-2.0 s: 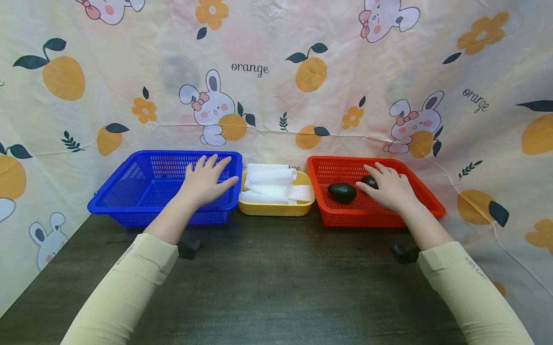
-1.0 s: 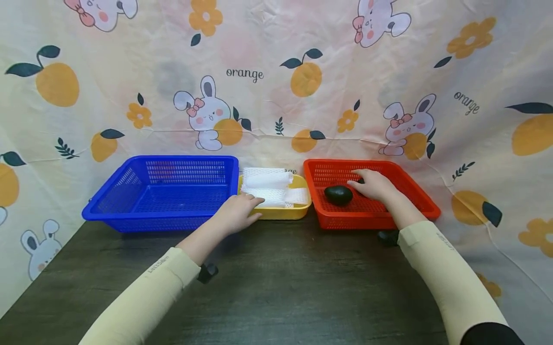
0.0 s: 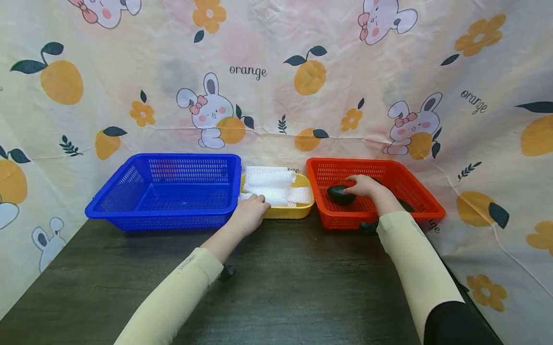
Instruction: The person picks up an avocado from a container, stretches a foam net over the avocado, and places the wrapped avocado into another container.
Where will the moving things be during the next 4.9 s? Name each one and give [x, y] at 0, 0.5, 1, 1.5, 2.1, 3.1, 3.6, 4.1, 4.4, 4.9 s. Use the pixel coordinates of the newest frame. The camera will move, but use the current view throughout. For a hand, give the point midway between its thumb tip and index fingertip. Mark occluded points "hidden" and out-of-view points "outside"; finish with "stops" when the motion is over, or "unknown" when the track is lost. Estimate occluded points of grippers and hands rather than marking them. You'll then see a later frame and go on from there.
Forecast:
dark green avocado: [341, 195] [341, 194] [341, 196] [343, 197] [347, 189] [345, 182] [341, 183] [334, 202] [326, 209] [315, 228]
right hand: [344, 186] [341, 189] [340, 193] [342, 195] [347, 188] [343, 180] [340, 182] [332, 200] [324, 211] [312, 230]

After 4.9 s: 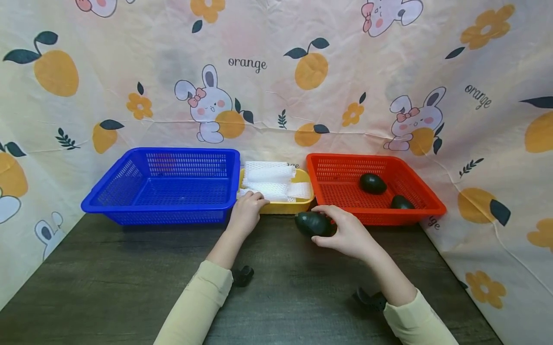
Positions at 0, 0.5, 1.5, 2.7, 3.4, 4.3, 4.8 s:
dark green avocado: [314, 224] [305, 249] [299, 259] stops
right hand: [312, 226] [302, 250] [296, 261] [294, 260] [296, 258] [298, 253] [301, 235]

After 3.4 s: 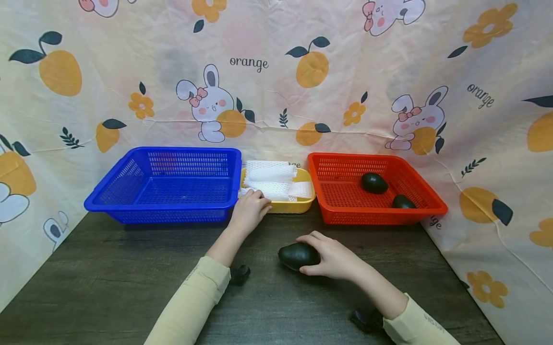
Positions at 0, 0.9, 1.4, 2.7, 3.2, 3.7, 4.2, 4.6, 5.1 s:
white foam net sleeve: [270, 172] [270, 172] [270, 172] [270, 172] [270, 172] [270, 172] [275, 172] [275, 168] [277, 162]
left hand: [270, 206] [270, 207] [270, 205] [267, 172] [270, 170] [273, 171] [272, 171] [270, 169] [275, 164]
right hand: [297, 257] [299, 252] [302, 235] [300, 175] [293, 168] [289, 169] [286, 172] [286, 167] [288, 158]

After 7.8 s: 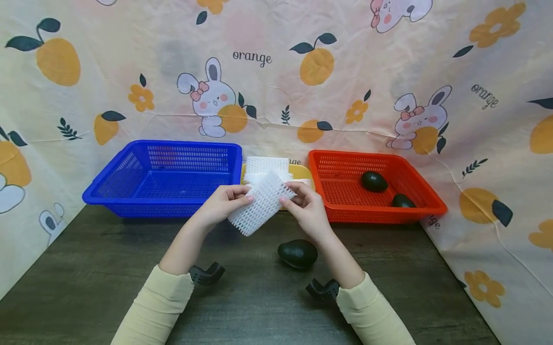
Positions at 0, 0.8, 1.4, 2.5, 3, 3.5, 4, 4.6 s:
white foam net sleeve: [261, 203] [251, 203] [252, 209] [248, 208] [245, 205] [247, 209] stops
left hand: [255, 197] [241, 190] [250, 194] [247, 197] [234, 188] [247, 195] [256, 206] [252, 206]
right hand: [280, 193] [273, 209] [271, 210] [271, 204] [268, 210] [269, 206] [270, 204] [274, 202]

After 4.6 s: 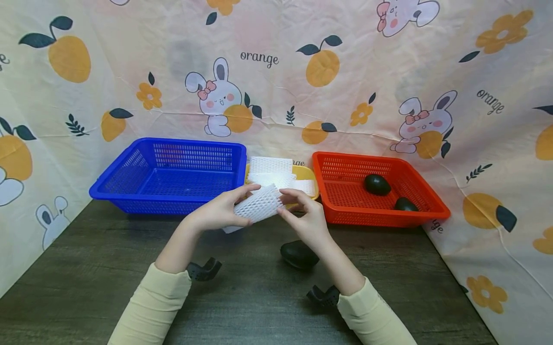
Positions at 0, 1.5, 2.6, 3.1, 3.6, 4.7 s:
dark green avocado: [300, 254] [300, 254] [303, 248] [306, 234] [304, 223] [288, 220]
white foam net sleeve: [253, 207] [246, 213] [245, 215] [245, 216] [247, 216] [253, 223]
left hand: [257, 205] [246, 211] [246, 215] [247, 216] [247, 217] [254, 219]
right hand: [278, 201] [300, 245] [302, 248] [305, 234] [307, 223] [287, 220]

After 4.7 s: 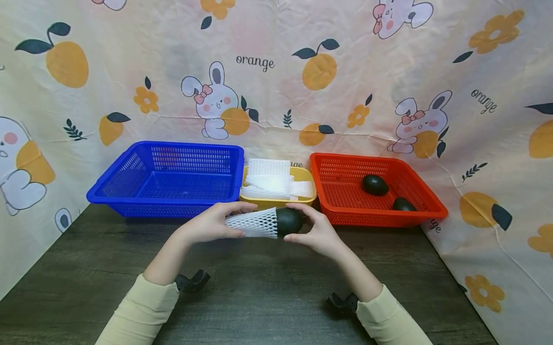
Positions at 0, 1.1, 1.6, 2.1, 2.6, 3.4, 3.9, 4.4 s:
dark green avocado: [284, 221] [270, 219] [268, 219] [266, 220] [264, 222] [264, 223] [263, 223] [267, 221]
white foam net sleeve: [251, 224] [253, 220] [255, 219] [260, 220] [261, 222] [263, 223] [264, 223] [267, 221]
left hand: [251, 221] [256, 219] [260, 217] [264, 217] [267, 220] [268, 222] [269, 222] [270, 215]

